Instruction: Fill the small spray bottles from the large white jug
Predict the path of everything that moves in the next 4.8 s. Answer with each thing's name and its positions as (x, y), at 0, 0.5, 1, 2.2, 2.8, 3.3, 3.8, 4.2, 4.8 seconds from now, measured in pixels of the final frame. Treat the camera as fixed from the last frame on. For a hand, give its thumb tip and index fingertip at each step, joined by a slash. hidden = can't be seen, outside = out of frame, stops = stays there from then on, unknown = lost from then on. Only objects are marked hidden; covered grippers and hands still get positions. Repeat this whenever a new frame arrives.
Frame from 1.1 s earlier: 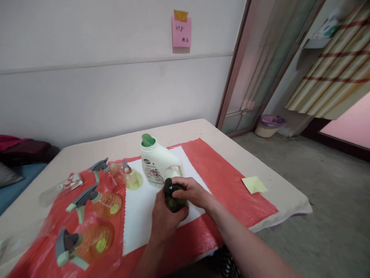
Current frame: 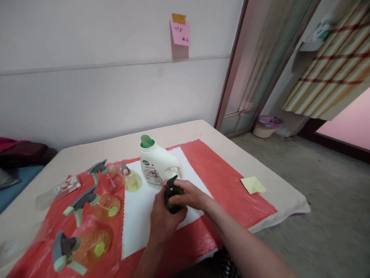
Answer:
dark amber pump bottle: (173, 198) (178, 198) (200, 163) (188, 148) stops
pale yellow spray bottle body: (132, 181) (132, 181) (132, 181) (132, 181) (150, 186) (168, 192) (174, 197) (178, 207) (179, 201)
gray and peach trigger spray head: (125, 168) (125, 168) (125, 168) (125, 168) (152, 169) (181, 169) (187, 173) (184, 171) (182, 172)
left hand: (182, 206)/(167, 186) (185, 208)/(171, 187) (179, 198)/(172, 189) (156, 202)/(161, 199) (146, 216)/(143, 205) (164, 202)/(149, 188) (178, 204)/(165, 186) (184, 212)/(174, 191) (189, 210)/(167, 187)
right hand: (168, 202)/(165, 190) (171, 199)/(168, 191) (197, 149)/(200, 152) unknown

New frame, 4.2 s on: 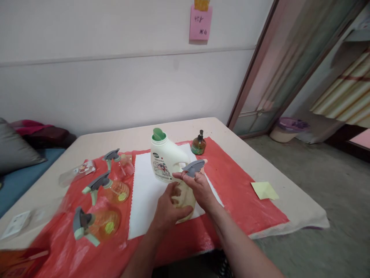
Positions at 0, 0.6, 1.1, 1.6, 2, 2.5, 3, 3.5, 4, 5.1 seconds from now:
pale yellow spray bottle body: (184, 201) (185, 195) (187, 228) (150, 187) (151, 191) (148, 196) stops
gray and peach trigger spray head: (194, 168) (192, 168) (219, 155) (197, 164) (191, 171) (200, 155) (200, 155) (200, 155) (200, 155) hidden
large white jug with green spout: (167, 159) (167, 159) (167, 159) (167, 159) (167, 159) (168, 160) (175, 154) (191, 171) (196, 173) (198, 176)
left hand: (190, 207)/(181, 185) (194, 205)/(174, 181) (183, 235)/(192, 209) (155, 193)/(145, 181) (157, 193)/(143, 178) (163, 188)/(144, 178) (173, 184)/(152, 169) (176, 180)/(170, 170) (171, 176)/(170, 170) (161, 180)/(171, 175)
right hand: (182, 175)/(179, 177) (181, 172)/(176, 174) (217, 152)/(210, 160) (194, 173)/(197, 175) (192, 172)/(192, 177) (168, 177)/(174, 161) (179, 156)/(183, 145) (186, 177)/(195, 156) (181, 180)/(198, 158) (178, 187)/(186, 165)

